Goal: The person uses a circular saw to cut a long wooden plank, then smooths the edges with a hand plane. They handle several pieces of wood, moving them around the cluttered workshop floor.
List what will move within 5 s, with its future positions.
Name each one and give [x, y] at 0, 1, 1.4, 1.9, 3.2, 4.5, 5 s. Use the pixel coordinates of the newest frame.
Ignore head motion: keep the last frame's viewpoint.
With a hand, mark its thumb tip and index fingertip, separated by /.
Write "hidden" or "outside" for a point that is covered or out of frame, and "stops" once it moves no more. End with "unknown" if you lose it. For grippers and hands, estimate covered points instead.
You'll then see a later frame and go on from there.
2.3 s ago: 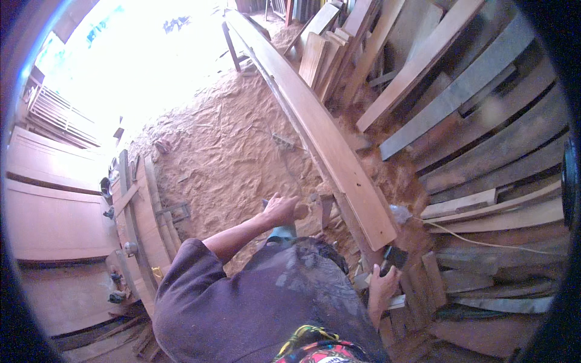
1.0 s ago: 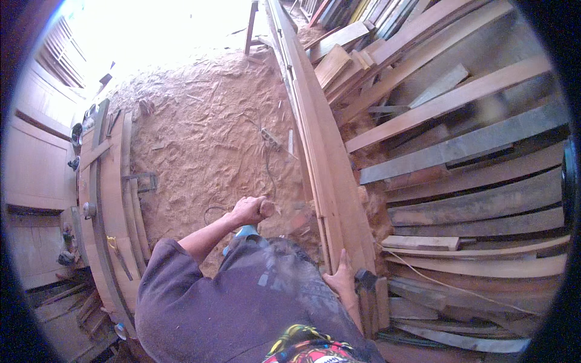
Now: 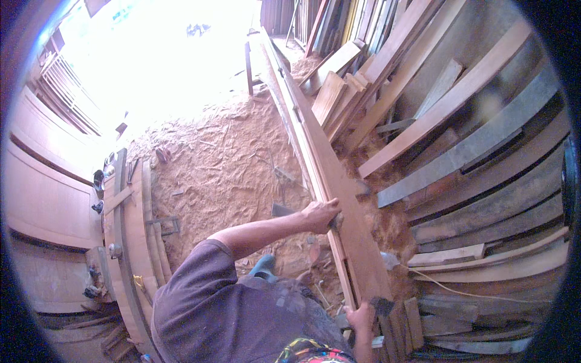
long mortised wooden plank: [313, 163] [290, 106] stops
wide chisel: [304, 215] [282, 230] [256, 247] [259, 235] [369, 266] [358, 250] [363, 254]
black-headed mallet: [379, 307] [380, 307] [380, 307] [386, 276] stops
left hand: [327, 223]/[335, 212] [288, 231]/[290, 219] [264, 254]/[261, 248] [268, 241]/[264, 235] [339, 265]/[332, 265] [345, 247]/[339, 252] [342, 253]/[339, 244]
right hand: [343, 309]/[360, 300] [367, 288]/[383, 280] [355, 323]/[374, 320] [364, 303]/[376, 288] [379, 298]/[380, 280] [362, 268]/[366, 253] [372, 270]/[377, 257]

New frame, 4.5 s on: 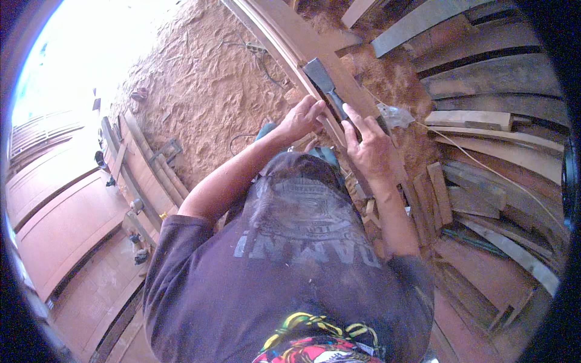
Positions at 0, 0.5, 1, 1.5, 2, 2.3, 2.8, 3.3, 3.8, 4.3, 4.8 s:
wide chisel: [337, 102] [347, 107] [346, 32] outside outside outside outside outside outside outside outside
left hand: [323, 102]/[321, 110] [325, 111]/[322, 102] [289, 80]/[293, 83] [203, 68]/[206, 74] [192, 19]/[196, 22] outside outside outside outside [191, 10]/[194, 15] [176, 26]/[178, 31]
right hand: [348, 125]/[349, 105] [363, 127]/[368, 110] [325, 57]/[337, 44] [262, 6]/outside outside outside outside outside outside outside outside

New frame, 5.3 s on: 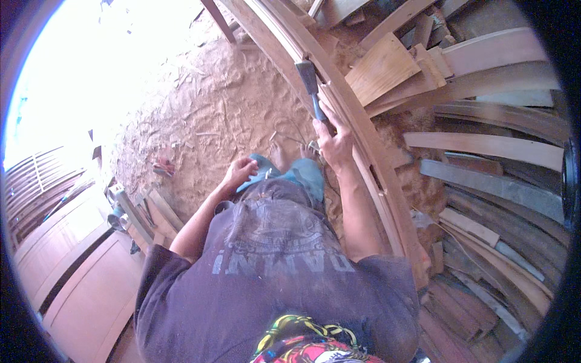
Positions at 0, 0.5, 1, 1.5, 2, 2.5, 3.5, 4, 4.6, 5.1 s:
long mortised wooden plank: [350, 134] [350, 134] [350, 134] [350, 134] [350, 134] [350, 134] [350, 134] [350, 134] [372, 180] [346, 172]
wide chisel: [315, 100] [318, 104] [314, 102] [325, 99] [310, 17] [302, 18] hidden hidden hidden hidden
left hand: [254, 161]/[255, 164] [243, 161]/[246, 164] [245, 158]/[247, 161] [236, 144]/[239, 147] [222, 136]/[226, 139] [227, 125]/[231, 128] [232, 137]/[234, 140] [251, 128]/[252, 129] [308, 73]/[299, 65] [310, 72]/[302, 68]
right hand: [319, 122]/[323, 104] [321, 127]/[324, 110] [315, 124]/[318, 107] [328, 124]/[333, 102] [318, 28]/[317, 18] [299, 26]/[309, 11] [289, 172]/[297, 165] [312, 203]/[320, 199] [393, 227]/[411, 227] [371, 220]/[389, 213]

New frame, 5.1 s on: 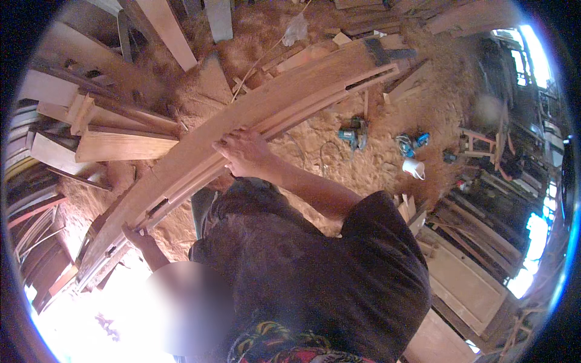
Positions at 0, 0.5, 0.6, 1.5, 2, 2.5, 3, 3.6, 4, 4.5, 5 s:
long mortised wooden plank: [195, 177] [165, 204] [169, 205] [172, 221] [163, 221] [131, 232] [126, 245] [96, 199] hidden hidden hidden
left hand: [122, 224]/[125, 222] [136, 215]/[134, 232] [138, 215]/[136, 235] [119, 264]/[121, 247] [115, 264]/[114, 259] [117, 329]/[119, 328] outside/[115, 354] [53, 303]/[38, 275] unknown
right hand: [228, 165]/[217, 145] [237, 164]/[222, 134] [229, 172]/[210, 143] [215, 209]/[196, 192] [207, 187]/[174, 175] [151, 171]/[122, 174] [143, 165]/[124, 170] [156, 111]/[147, 96] [210, 112]/[209, 99] [220, 116]/[225, 115] [219, 120]/[224, 119]

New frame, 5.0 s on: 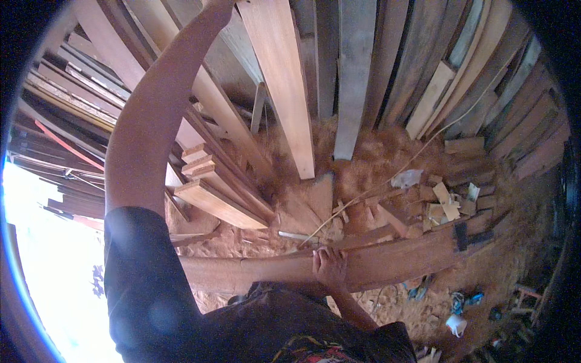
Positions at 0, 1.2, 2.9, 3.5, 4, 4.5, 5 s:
long mortised wooden plank: [277, 59] [294, 82] stops
short wide yellowish board: [216, 205] [216, 205] [216, 205] [213, 207] [229, 229] [220, 232] [140, 243]
left hand: outside [251, 253]/[243, 245] [227, 317]/[230, 315] [193, 302]/[200, 301] [189, 292]/[195, 291] [197, 300]/[203, 300] [163, 274]/[168, 271]
right hand: [316, 253]/[320, 253] [328, 244]/[333, 245] [245, 233]/[257, 235] [210, 195]/[204, 179] [238, 236]/[238, 221] [228, 239]/[233, 227] [139, 247]/[143, 232]

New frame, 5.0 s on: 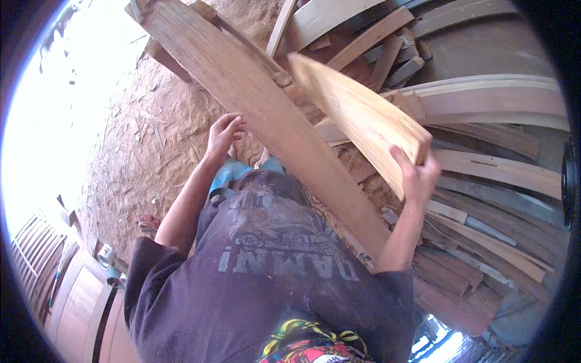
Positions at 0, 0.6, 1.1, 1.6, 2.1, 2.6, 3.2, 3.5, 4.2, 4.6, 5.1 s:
short wide yellowish board: [363, 118] [275, 120] [274, 127] [268, 112] [290, 131] [299, 132] stops
left hand: [241, 118]/[244, 116] [282, 113]/[280, 103] [240, 115]/[246, 110] [224, 99]/[224, 104] [221, 104]/[219, 104] [230, 138]/[233, 139] [223, 158]/[222, 158] [243, 169]/[242, 167] [331, 251]/[329, 246] [370, 283]/[369, 279] [387, 272]/[401, 267]
right hand: [392, 149]/[405, 143] [295, 232]/[318, 219] [324, 203]/[350, 196] [289, 196]/[288, 197] [299, 189]/[300, 194] [287, 219]/[285, 222] [246, 244]/[244, 244] [270, 256]/[266, 257] [261, 277]/[257, 277] [274, 287]/[272, 285] [297, 296]/[291, 294]

